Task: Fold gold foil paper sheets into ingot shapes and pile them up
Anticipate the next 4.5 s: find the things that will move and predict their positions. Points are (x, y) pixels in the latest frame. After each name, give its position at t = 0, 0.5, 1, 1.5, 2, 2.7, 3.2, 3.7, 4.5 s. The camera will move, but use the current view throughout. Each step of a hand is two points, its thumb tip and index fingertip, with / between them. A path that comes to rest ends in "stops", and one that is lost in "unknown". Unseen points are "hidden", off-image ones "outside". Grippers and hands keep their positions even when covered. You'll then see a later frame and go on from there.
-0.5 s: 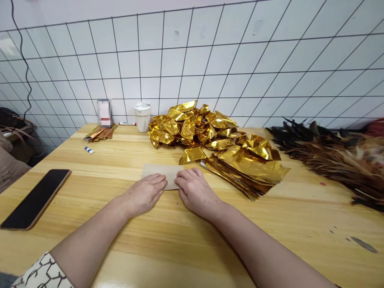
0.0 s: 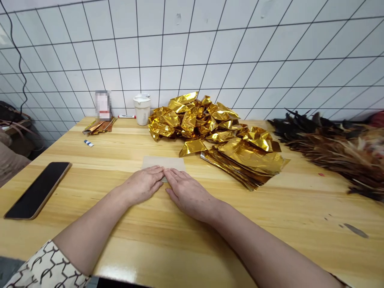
gold foil sheet with paper backing: (164, 166) (163, 169) (162, 168) (162, 170) (163, 172) (163, 172) (163, 178) stops
left hand: (161, 182)/(167, 174) (153, 175)/(151, 178) (145, 168)/(146, 171) (146, 170)/(149, 156) (144, 173)/(154, 157) (144, 173)/(156, 153) (143, 173)/(155, 170) (162, 187)/(165, 177) (169, 204)/(162, 171)
right hand: (168, 186)/(160, 172) (176, 183)/(173, 182) (176, 170)/(175, 174) (177, 172)/(173, 156) (176, 174)/(170, 156) (177, 176)/(171, 163) (178, 177)/(171, 171) (178, 180)/(172, 180) (169, 187)/(174, 178)

